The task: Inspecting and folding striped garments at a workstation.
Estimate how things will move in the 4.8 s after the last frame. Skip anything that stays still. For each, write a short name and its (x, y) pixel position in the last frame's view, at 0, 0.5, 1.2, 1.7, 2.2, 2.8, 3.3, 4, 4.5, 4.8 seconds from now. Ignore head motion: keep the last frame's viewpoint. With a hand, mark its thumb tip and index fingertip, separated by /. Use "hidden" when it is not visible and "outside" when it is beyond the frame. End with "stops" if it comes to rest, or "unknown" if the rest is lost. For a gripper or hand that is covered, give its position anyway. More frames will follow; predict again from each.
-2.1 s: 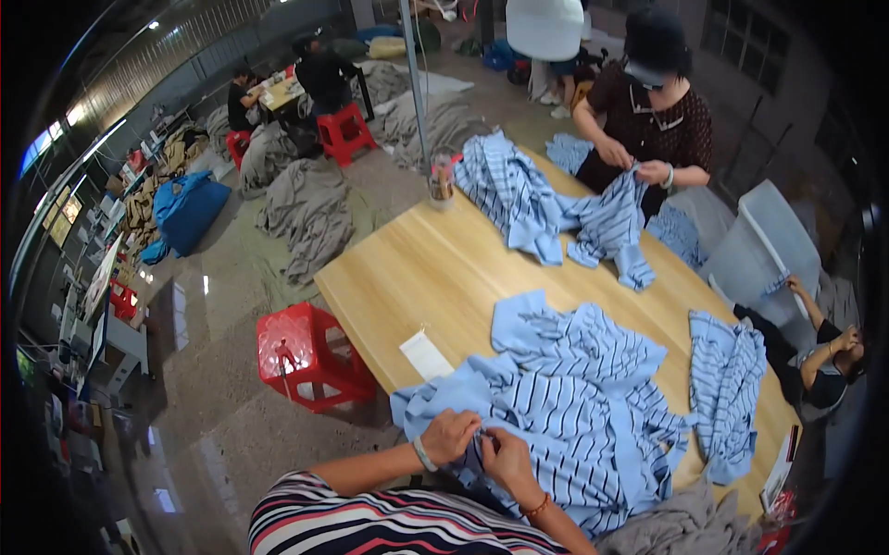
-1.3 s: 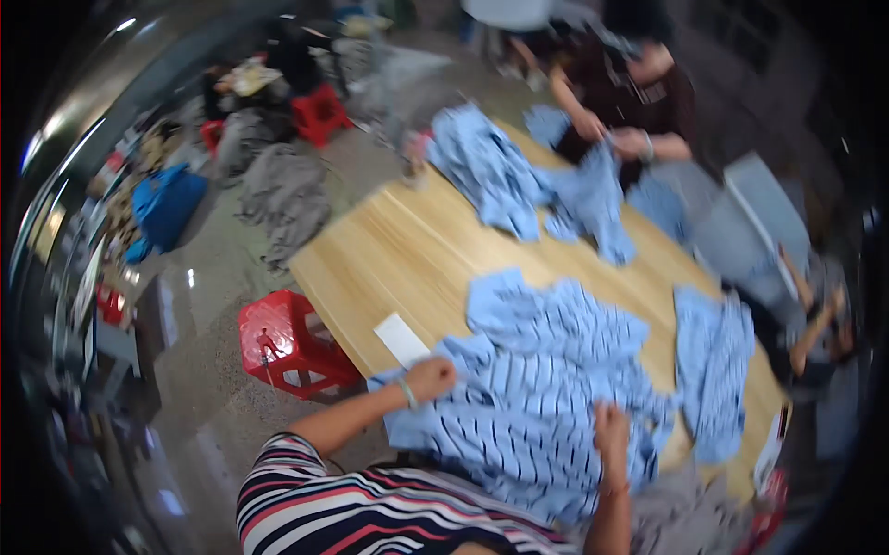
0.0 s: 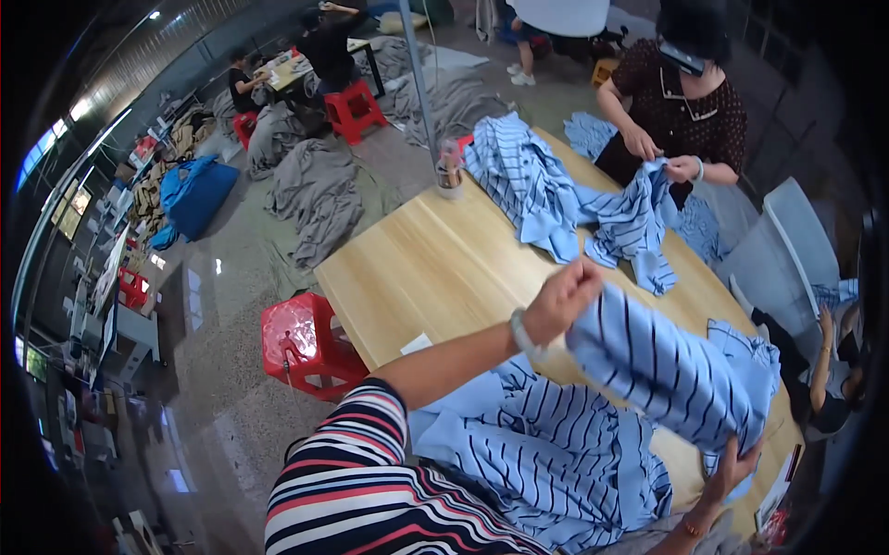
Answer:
light blue striped collared shirt: (667, 372) (566, 430) (573, 452) (558, 477) (561, 465) (559, 453) (562, 456) (553, 455) (549, 459) (561, 459)
small metal thread snips: hidden hidden hidden (637, 547) hidden hidden hidden (539, 487) (526, 477) (519, 471)
left hand: (593, 292)/(596, 294) (518, 448)/(533, 418) (488, 454)/(508, 449) (427, 427)/(438, 414) (542, 446)/(544, 435) (532, 449)/(533, 444) (529, 438)/(528, 437) (506, 447)/(503, 443) (507, 441)/(507, 438) (498, 438)/(499, 437)
right hand: (733, 437)/(755, 424) (645, 476)/(658, 471) (672, 490)/(672, 487) (623, 550)/(628, 550) (563, 496)/(573, 483) (543, 472)/(550, 463) (541, 476)/(547, 466) (543, 497)/(546, 488) (525, 480)/(534, 468) (508, 466)/(513, 463)

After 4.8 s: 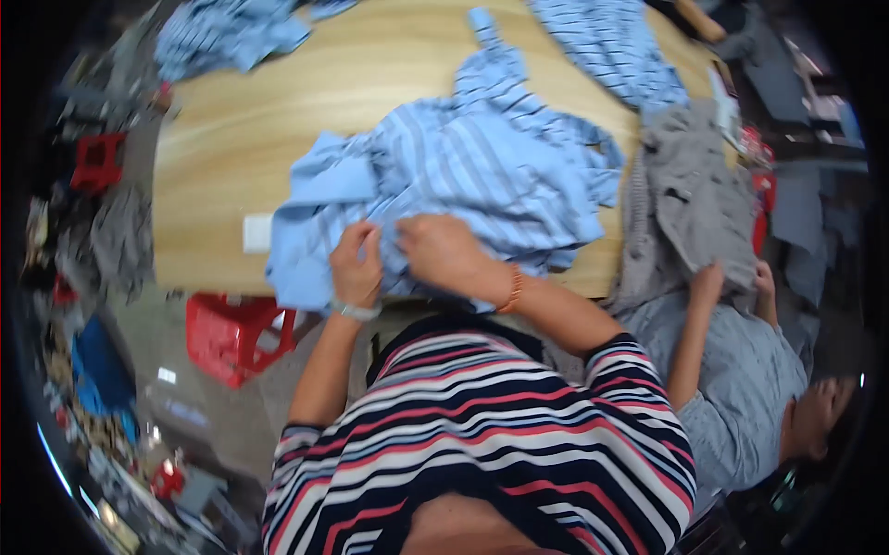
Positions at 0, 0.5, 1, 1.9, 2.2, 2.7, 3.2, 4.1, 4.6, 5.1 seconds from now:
light blue striped collared shirt: (444, 191) (448, 200) (424, 200) (449, 209) (435, 201) (416, 213) (416, 215) (419, 211) (411, 209) (404, 209)
small metal thread snips: (422, 240) (400, 242) hidden hidden (428, 269) (379, 288) (381, 299) (383, 320) (366, 305) (350, 292)
left hand: (372, 230)/(372, 228) (367, 249)/(368, 244) (347, 250)/(349, 248) (341, 266)/(339, 264) (348, 264)/(348, 255) (349, 265)/(353, 260) (349, 269)/(348, 269) (313, 265)/(315, 260) (307, 275)/(307, 272) (317, 266)/(316, 263)
right hand: (407, 245)/(410, 238) (411, 253)/(409, 245) (429, 265)/(428, 246) (408, 287)/(410, 281) (448, 287)/(451, 270) (389, 298)/(393, 281) (376, 300)/(380, 289) (395, 337)/(397, 325) (335, 301)/(338, 287) (355, 296)/(357, 281)

